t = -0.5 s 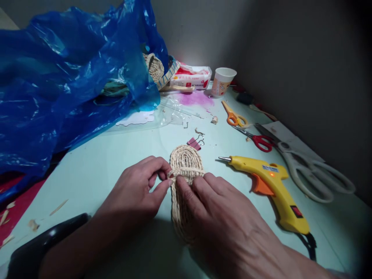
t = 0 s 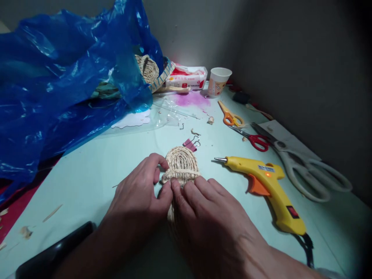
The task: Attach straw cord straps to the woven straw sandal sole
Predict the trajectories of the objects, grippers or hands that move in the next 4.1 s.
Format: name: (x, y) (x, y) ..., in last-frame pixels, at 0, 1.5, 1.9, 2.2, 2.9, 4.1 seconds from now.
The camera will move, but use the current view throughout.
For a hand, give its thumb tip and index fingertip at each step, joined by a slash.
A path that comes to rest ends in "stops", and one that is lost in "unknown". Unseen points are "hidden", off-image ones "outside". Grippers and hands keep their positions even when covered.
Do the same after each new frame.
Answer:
woven straw sandal: (181, 183) (178, 188) (177, 193) (178, 193) (184, 187) (175, 241)
left hand: (166, 181)/(165, 171) (167, 179)/(172, 168) (157, 188)/(156, 175) (171, 216)/(170, 222) (179, 199)/(168, 189) (171, 203)/(169, 213)
right hand: (177, 210)/(173, 204) (179, 216)/(175, 206) (182, 217)/(171, 194) (180, 216)/(171, 191) (186, 208)/(175, 197) (210, 189)/(188, 175)

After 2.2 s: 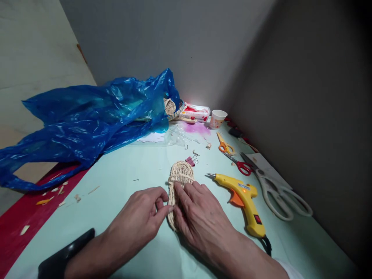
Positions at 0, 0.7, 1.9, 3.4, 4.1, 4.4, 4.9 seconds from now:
woven straw sandal: (177, 190) (182, 186) (174, 203) (182, 187) (184, 217) (182, 219) (184, 221)
left hand: (171, 202)/(169, 209) (178, 189)/(171, 188) (175, 183)/(172, 191) (178, 187)/(178, 186) (185, 205)/(186, 217) (183, 209)/(181, 219) (181, 210)/(182, 219)
right hand: (177, 204)/(173, 189) (181, 198)/(175, 194) (195, 178)/(185, 173) (203, 178)/(199, 177) (191, 192)/(183, 197) (185, 199)/(181, 204) (186, 199)/(177, 189)

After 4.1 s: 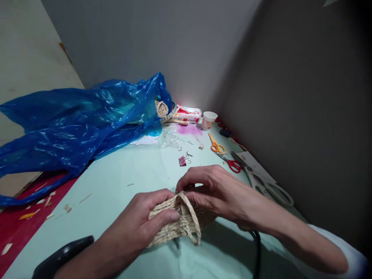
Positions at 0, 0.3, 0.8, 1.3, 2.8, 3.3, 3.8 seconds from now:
woven straw sandal: (180, 219) (179, 220) (181, 222) (176, 206) (153, 177) (150, 179) (158, 179)
left hand: (181, 207)/(182, 218) (179, 211)/(177, 221) (177, 212)/(178, 220) (176, 197)/(176, 201) (151, 163)/(149, 160) (147, 166)/(148, 160) (150, 161)/(157, 167)
right hand: (186, 194)/(179, 199) (181, 200)/(177, 205) (182, 200)/(173, 191) (225, 156)/(217, 160) (287, 189)/(281, 192) (251, 167)/(242, 171) (234, 167)/(234, 168)

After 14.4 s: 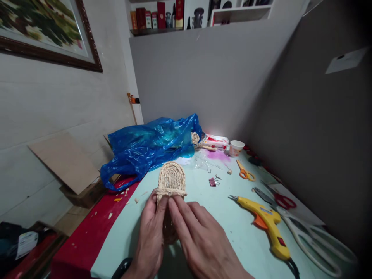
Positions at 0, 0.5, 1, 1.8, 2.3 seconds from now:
woven straw sandal: (171, 198) (148, 211) (113, 232) (186, 215) (186, 214)
left hand: (169, 193)/(165, 185) (137, 205)/(142, 199) (111, 221)/(115, 208) (185, 206)/(187, 196) (179, 196)/(184, 193)
right hand: (180, 227)/(167, 201) (154, 239)/(147, 242) outside (197, 195)/(194, 185) (196, 195)/(194, 191)

